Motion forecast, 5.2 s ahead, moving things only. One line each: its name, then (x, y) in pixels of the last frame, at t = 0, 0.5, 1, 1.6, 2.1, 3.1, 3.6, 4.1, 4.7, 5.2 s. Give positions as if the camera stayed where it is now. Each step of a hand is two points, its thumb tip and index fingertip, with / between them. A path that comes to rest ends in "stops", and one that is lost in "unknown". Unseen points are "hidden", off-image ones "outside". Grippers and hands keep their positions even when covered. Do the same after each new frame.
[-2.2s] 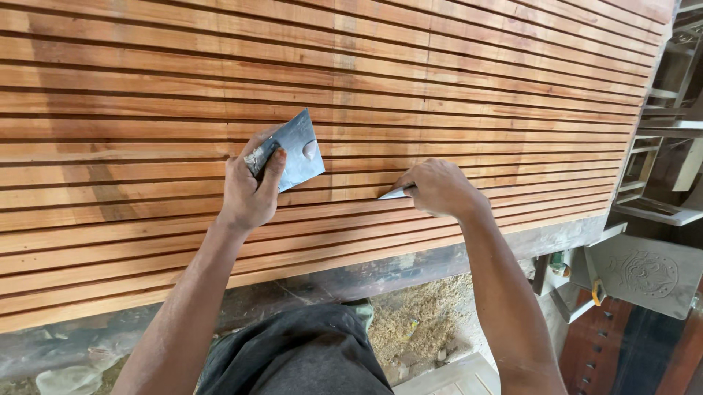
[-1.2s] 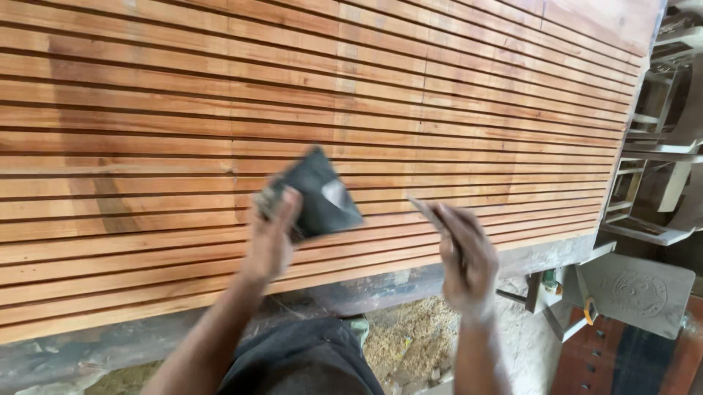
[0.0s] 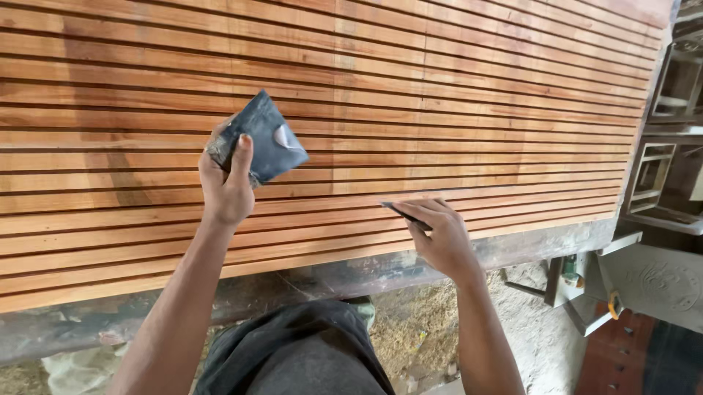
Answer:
wide metal putty scraper with crusted handle: (261, 140) (262, 145) (262, 149) (265, 151) (267, 151) (268, 149) (266, 150) (263, 149) (317, 205) (279, 157)
small metal putty scraper with black grip: (406, 215) (385, 204) (383, 204) (392, 197) (382, 192) (378, 209) (367, 206) (405, 200) (383, 217) (381, 224)
left hand: (244, 138)/(253, 127) (249, 143)/(251, 130) (250, 143)/(253, 132) (256, 147)/(257, 134) (254, 149)/(259, 136) (258, 148)/(260, 134) (255, 144)/(259, 132) (253, 148)/(257, 132) (309, 192)/(317, 188) (270, 149)/(277, 137)
right hand: (409, 220)/(395, 204) (395, 218)/(383, 199) (394, 213)/(381, 199) (403, 196)/(384, 191) (409, 194)/(382, 191) (383, 223)/(372, 202) (384, 216)/(367, 201) (413, 206)/(402, 195) (391, 229)/(371, 215) (389, 226)/(367, 215)

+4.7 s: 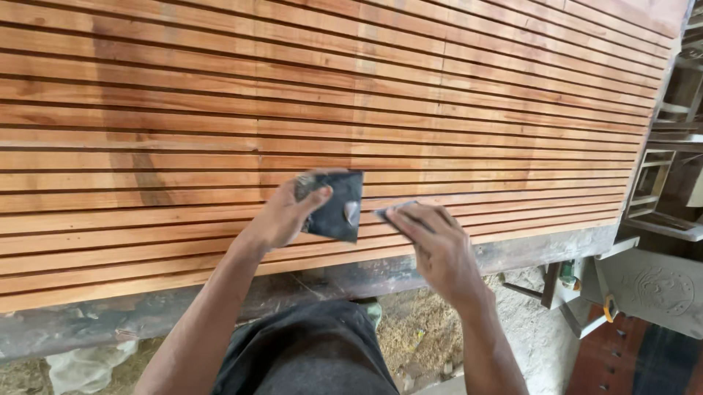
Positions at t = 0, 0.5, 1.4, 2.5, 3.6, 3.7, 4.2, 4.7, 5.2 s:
wide metal putty scraper with crusted handle: (333, 205) (299, 156) (290, 148) (297, 152) (290, 152) (290, 152) (292, 150) (289, 149) (292, 155)
small metal putty scraper with black grip: (400, 219) (395, 226) (388, 209) (387, 206) (361, 211) (361, 211) (361, 211) (347, 206) (411, 202)
left hand: (327, 192)/(332, 188) (291, 148)/(297, 135) (283, 148)/(285, 127) stops
right hand: (407, 232)/(388, 218) (402, 228)/(382, 216) (385, 225)/(378, 200) (393, 215)/(392, 201) (360, 234)/(354, 205) (360, 234)/(353, 206) (356, 231)/(352, 206) (367, 216)/(356, 205) (417, 207)/(407, 194)

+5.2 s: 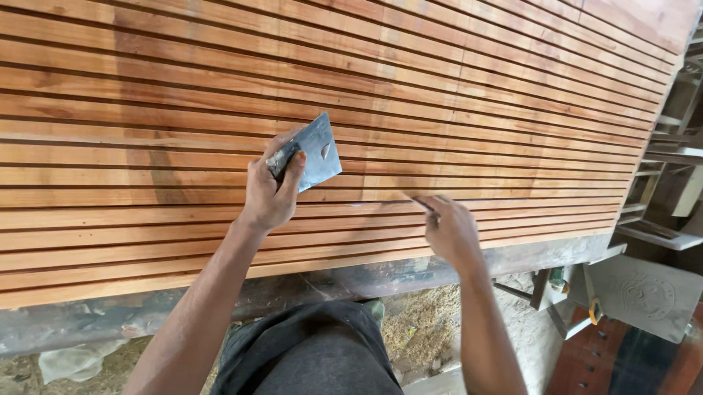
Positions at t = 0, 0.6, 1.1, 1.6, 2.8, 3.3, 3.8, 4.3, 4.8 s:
wide metal putty scraper with crusted handle: (310, 155) (336, 204) (299, 145) (291, 147) (290, 148) (294, 150) (379, 235) (375, 233) (348, 235)
small metal putty scraper with black grip: (422, 205) (403, 226) (408, 222) (387, 212) (428, 214) (390, 218) (433, 272) (475, 299) (439, 250)
left hand: (304, 152)/(305, 130) (330, 189)/(335, 189) (291, 143)/(295, 123) (283, 145)/(283, 126) (286, 149)/(285, 129) (283, 151)/(290, 143) (371, 232)/(386, 215) (357, 221)/(364, 224) (340, 220)/(353, 216)
right hand: (428, 211)/(418, 197) (406, 227)/(389, 209) (414, 227)/(396, 210) (396, 227)/(382, 203) (429, 215)/(413, 197) (396, 219)/(382, 201) (426, 281)/(426, 263) (481, 336)/(490, 302) (437, 257)/(429, 243)

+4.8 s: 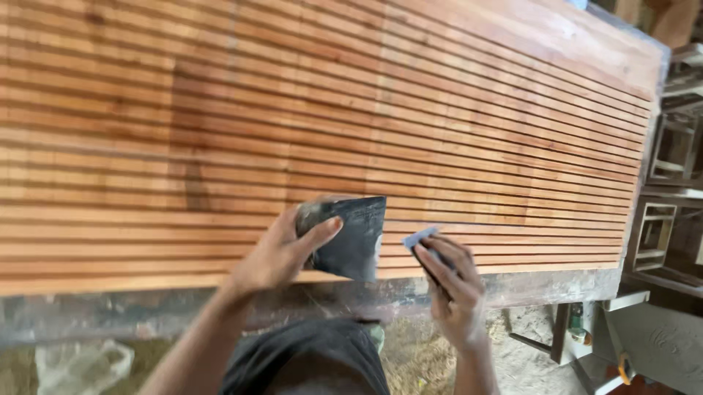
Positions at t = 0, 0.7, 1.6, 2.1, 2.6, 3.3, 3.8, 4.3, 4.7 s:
wide metal putty scraper with crusted handle: (346, 236) (305, 171) (284, 155) (287, 155) (287, 158) (336, 216) (345, 236) (213, 164) (223, 165)
small metal putty scraper with black grip: (428, 253) (391, 251) (377, 231) (372, 228) (415, 228) (408, 238) (408, 242) (377, 229) (371, 226)
left hand: (339, 221)/(350, 221) (289, 161)/(299, 159) (276, 157)/(276, 140) (278, 157)/(277, 140) (279, 159)/(277, 142) (333, 211)/(339, 210) (343, 237)/(340, 237) (205, 164)/(196, 147) (218, 167)/(209, 152)
right hand: (427, 261)/(419, 246) (390, 257)/(373, 246) (386, 250)/(371, 224) (385, 240)/(370, 226) (412, 229)/(400, 214) (416, 252)/(418, 226) (410, 256)/(394, 242) (381, 233)/(362, 215) (380, 234)/(365, 217)

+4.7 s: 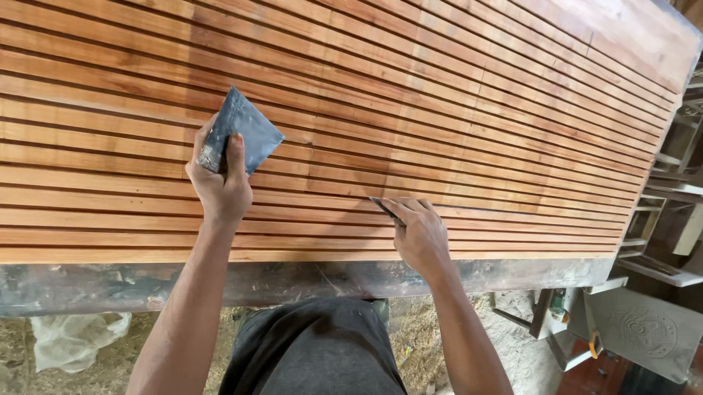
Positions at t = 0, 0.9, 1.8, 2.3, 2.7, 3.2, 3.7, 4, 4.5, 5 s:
wide metal putty scraper with crusted handle: (242, 134) (243, 131) (245, 138) (248, 140) (245, 140) (241, 136) (363, 257) (380, 307) (410, 343) (437, 320)
small metal putty scraper with black grip: (389, 211) (383, 205) (406, 213) (410, 202) (426, 207) (437, 211) (488, 334) (440, 336) (480, 317) (500, 303)
left hand: (236, 136)/(227, 118) (237, 136)/(230, 117) (239, 137)/(230, 120) (242, 142)/(236, 126) (240, 141)/(234, 128) (236, 139)/(230, 129) (349, 253)/(340, 232) (378, 302)/(388, 288) (407, 343)/(410, 330) (446, 317)/(428, 290)
right hand: (398, 220)/(384, 201) (399, 211)/(381, 203) (405, 209)/(393, 208) (424, 205)/(409, 199) (435, 207)/(421, 203) (442, 215)/(431, 200) (489, 362)/(507, 363) (433, 346)/(427, 340) (491, 306)/(494, 293) (487, 295)/(503, 282)

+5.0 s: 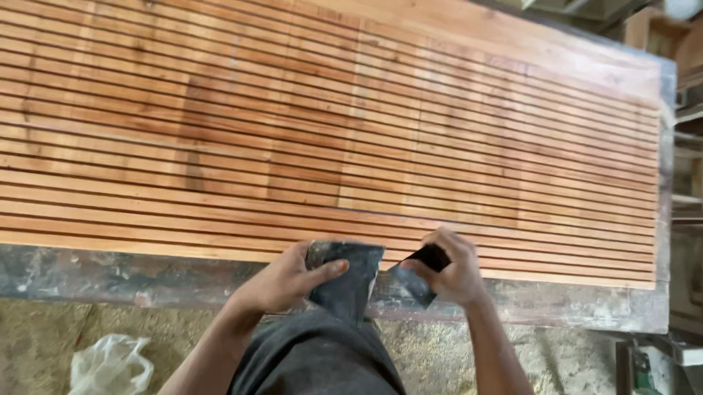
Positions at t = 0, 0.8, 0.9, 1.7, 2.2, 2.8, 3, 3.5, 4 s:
wide metal putty scraper with crusted handle: (346, 276) (277, 105) (274, 101) (281, 105) stops
small metal putty scraper with black grip: (418, 272) (440, 177) (436, 171) (419, 164) (419, 167) (415, 150) (416, 150) (421, 158) (435, 152)
left hand: (345, 266)/(344, 257) (271, 105)/(261, 114) (268, 99)/(260, 108) (278, 105)/(283, 122) (278, 108)/(282, 122) (279, 105)/(285, 123) (279, 104)/(286, 118) (282, 109)/(287, 129) (282, 106)/(287, 125)
right hand: (403, 265)/(420, 255) (435, 180)/(431, 167) (435, 174)/(428, 165) (419, 176)/(412, 157) (419, 178)/(412, 162) (423, 149)/(408, 149) (435, 147)/(412, 149) (428, 160)/(419, 152) (432, 151)/(421, 143)

